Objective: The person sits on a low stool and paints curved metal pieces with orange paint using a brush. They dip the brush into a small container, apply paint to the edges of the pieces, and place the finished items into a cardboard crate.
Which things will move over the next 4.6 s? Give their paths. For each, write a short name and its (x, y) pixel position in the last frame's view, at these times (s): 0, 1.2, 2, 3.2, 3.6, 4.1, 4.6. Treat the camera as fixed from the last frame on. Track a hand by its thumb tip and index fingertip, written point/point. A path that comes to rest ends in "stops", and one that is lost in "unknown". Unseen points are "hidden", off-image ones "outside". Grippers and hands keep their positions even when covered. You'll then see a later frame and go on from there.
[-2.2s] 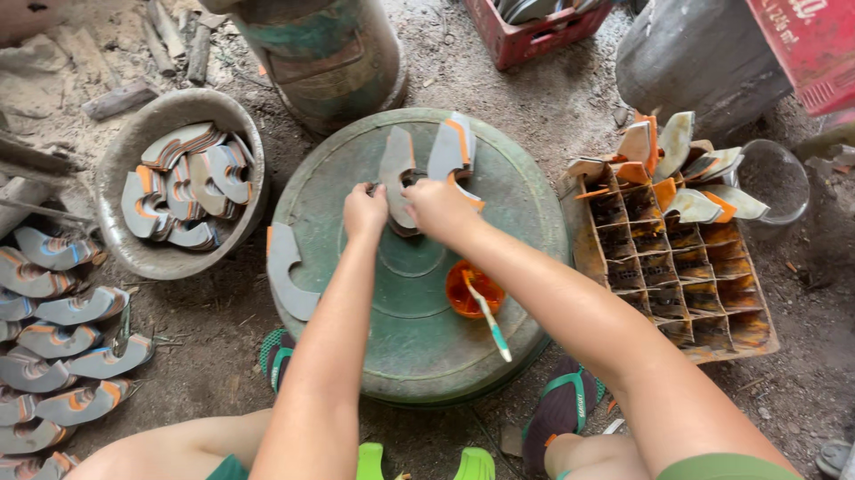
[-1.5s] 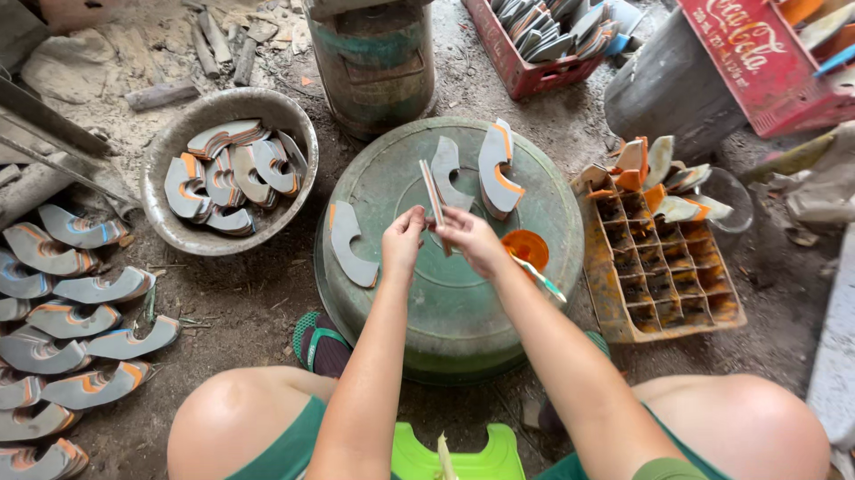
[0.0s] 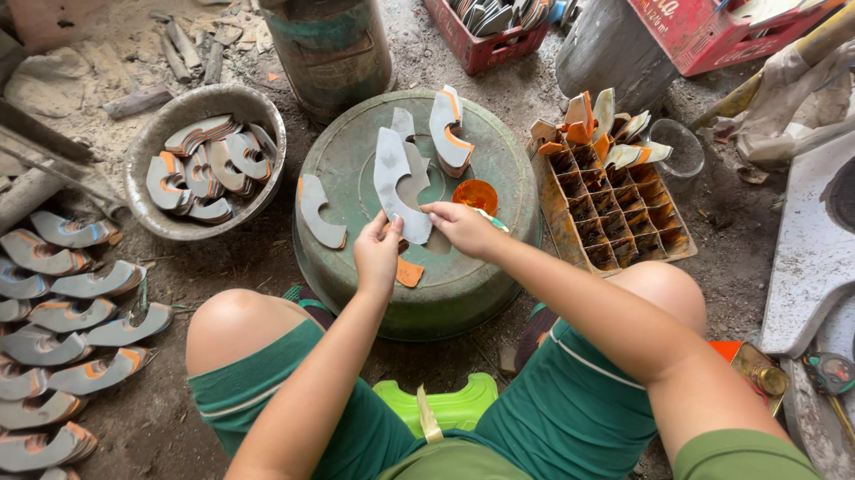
white and green toothbrush: (492, 220) (492, 220) hidden hidden (478, 209) (492, 210) (492, 214)
gray curved piece: (391, 189) (401, 178) (409, 157) (426, 184) (403, 190) (409, 189) (458, 202)
left hand: (400, 218)/(394, 202) (383, 171)/(388, 158) (408, 184)/(412, 169) (398, 193)/(427, 194) (381, 202)/(404, 199) (386, 200)/(410, 198) (443, 216)/(458, 217)
right hand: (427, 217)/(415, 210) (409, 214)/(416, 190) (415, 226)/(427, 175) (461, 152)/(450, 161) (482, 227)/(492, 215) (506, 216)/(505, 214) (502, 215)/(502, 217)

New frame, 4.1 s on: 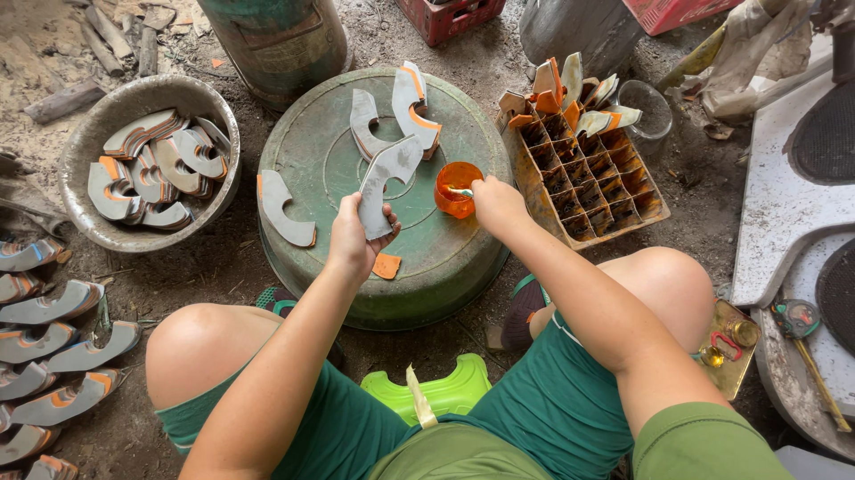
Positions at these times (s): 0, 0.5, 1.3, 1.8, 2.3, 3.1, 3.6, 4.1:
white and green toothbrush: (468, 193) (469, 197) (473, 197) (479, 202) (494, 194) (486, 205) (490, 194) (459, 195)
gray curved piece: (379, 183) (433, 189) (438, 185) (441, 184) (428, 177) (384, 190) (399, 186) (406, 185)
left hand: (356, 197)/(381, 192) (419, 204)/(434, 204) (431, 210)/(435, 200) (440, 218)/(439, 204) (422, 208)/(428, 194) (373, 202)/(393, 197) (374, 202)/(401, 195) (383, 203)/(409, 195)
right hand: (482, 198)/(482, 196) (478, 197)/(479, 199) (480, 192)/(482, 195) (477, 208)/(496, 215) (510, 210)/(517, 206) (499, 221)/(504, 216) (498, 216)/(499, 215) (479, 216)/(488, 214)

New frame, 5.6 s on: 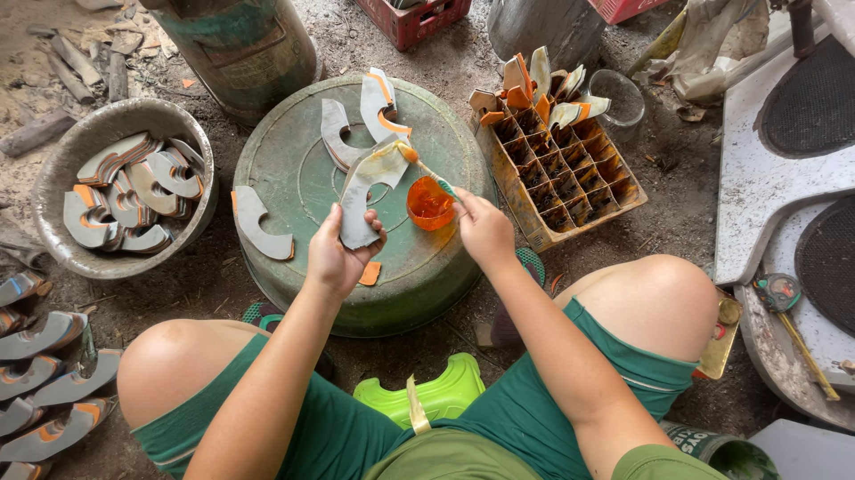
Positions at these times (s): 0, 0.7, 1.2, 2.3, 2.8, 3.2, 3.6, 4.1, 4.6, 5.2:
white and green toothbrush: (440, 181) (449, 171) (408, 199) (538, 141) (435, 191) (424, 201) (416, 209) (408, 218) (430, 195) (446, 192)
gray curved piece: (363, 187) (361, 186) (370, 190) (352, 180) (359, 187) (371, 191) (376, 200) (377, 201) (378, 199) (384, 195)
left hand: (330, 204)/(362, 195) (333, 207)/(363, 199) (343, 207)/(370, 203) (331, 204)/(358, 193) (338, 236)/(340, 198) (337, 239)/(351, 202) (335, 245)/(357, 208) (344, 245)/(356, 212) (343, 241)/(355, 208) (354, 242)/(356, 206)
right hand: (450, 211)/(447, 194) (464, 197)/(463, 180) (429, 224)/(426, 209) (523, 172)/(525, 171) (464, 214)/(454, 196) (454, 225)/(437, 209) (458, 223)/(440, 210) (447, 232)/(429, 220) (455, 225)/(444, 211) (460, 214)/(453, 198)

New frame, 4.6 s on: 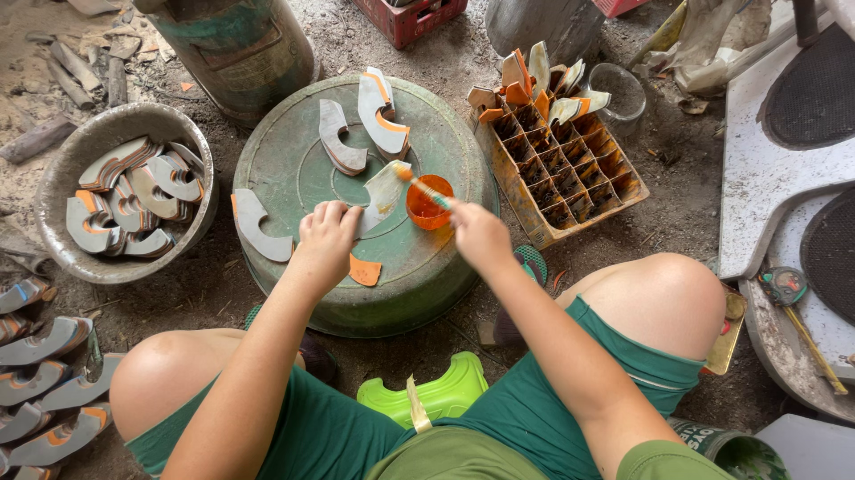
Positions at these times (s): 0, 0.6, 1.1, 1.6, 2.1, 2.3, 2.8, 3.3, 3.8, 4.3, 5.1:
white and green toothbrush: (432, 193) (447, 190) (400, 219) (411, 206) (409, 195) (401, 200) (413, 195) (417, 194) (460, 167) (417, 186) (412, 196)
gray curved piece: (379, 199) (385, 195) (366, 185) (377, 188) (346, 180) (366, 186) (363, 182) (358, 179) (374, 182) (367, 185) (370, 188)
left hand: (345, 241)/(357, 208) (356, 243)/(357, 206) (350, 239)/(335, 185) (359, 241)/(357, 203) (324, 201)/(349, 201) (339, 209)/(363, 202) (332, 206)/(364, 203) (326, 205)/(355, 200) (341, 209)/(370, 207) (336, 205)/(367, 204) (329, 199)/(365, 205)
right hand: (457, 223)/(446, 209) (462, 212)/(455, 196) (437, 241)/(419, 218) (451, 225)/(431, 207) (433, 223)/(427, 197) (430, 226)/(418, 203) (442, 220)/(432, 196) (445, 216)/(435, 195) (465, 198)/(465, 176) (445, 213)/(436, 193) (435, 222)/(424, 206)

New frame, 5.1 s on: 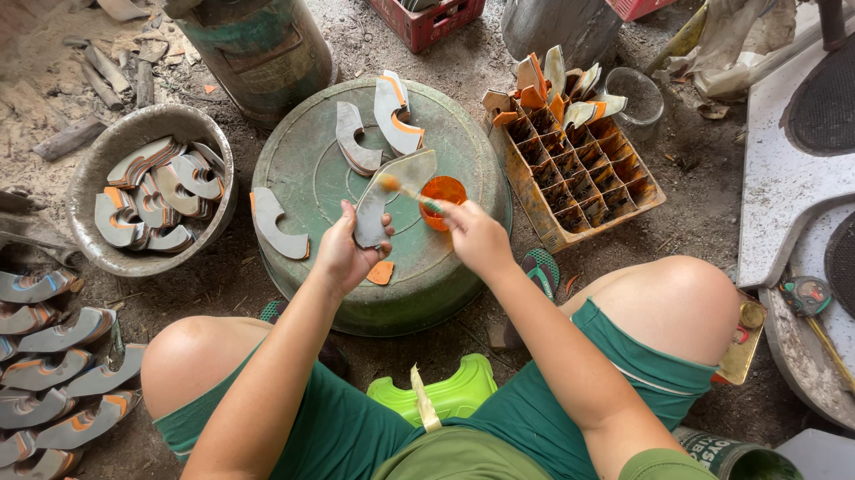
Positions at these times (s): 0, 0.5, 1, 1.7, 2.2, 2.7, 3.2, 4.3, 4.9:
white and green toothbrush: (422, 199) (401, 218) (447, 181) (411, 218) (429, 203) (491, 177) (494, 153) (444, 173) (462, 201)
gray curved piece: (381, 191) (376, 184) (383, 195) (373, 182) (373, 184) (416, 175) (454, 168) (441, 242) (382, 199)
left hand: (341, 202)/(376, 207) (335, 197)/(371, 203) (354, 207)/(377, 214) (371, 239)/(343, 184) (368, 240)/(348, 196) (424, 239)/(388, 188) (443, 231)/(368, 176) (405, 228)/(417, 202) (375, 239)/(346, 217)
right hand: (445, 224)/(434, 209) (432, 239)/(423, 220) (464, 211)/(461, 191) (439, 238)/(435, 215) (450, 228)/(447, 218) (448, 210)/(446, 206) (460, 185)/(462, 185) (446, 225)/(446, 180) (481, 200)/(483, 201)

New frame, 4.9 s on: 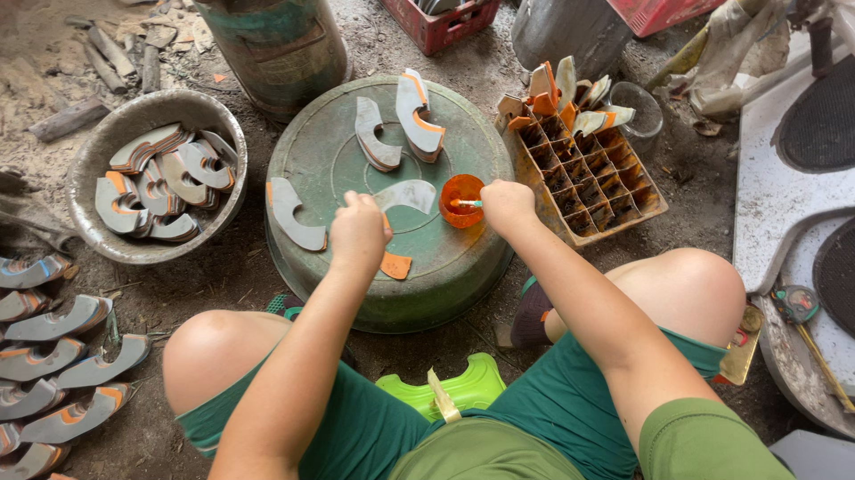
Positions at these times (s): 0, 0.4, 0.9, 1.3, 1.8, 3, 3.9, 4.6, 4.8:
white and green toothbrush: (473, 203) (496, 203) (486, 222) (444, 220) (447, 215) (466, 211) (486, 193) stops
gray curved piece: (398, 195) (401, 186) (406, 184) (413, 183) (413, 179) (436, 172) (428, 171) (424, 166) (428, 172)
left hand: (389, 233)/(361, 209) (402, 225)/(369, 206) (404, 224)/(371, 204) (408, 227)/(377, 210) (404, 218)/(377, 200) (424, 210)/(401, 188) (416, 208)/(394, 183) (409, 206)/(383, 179) (416, 211)/(393, 181)
right hand: (491, 203)/(493, 205) (515, 213)/(514, 216) (499, 236)/(502, 232) (453, 242)/(457, 238) (448, 237)/(452, 237) (479, 233)/(480, 229) (503, 210)/(503, 206) stops

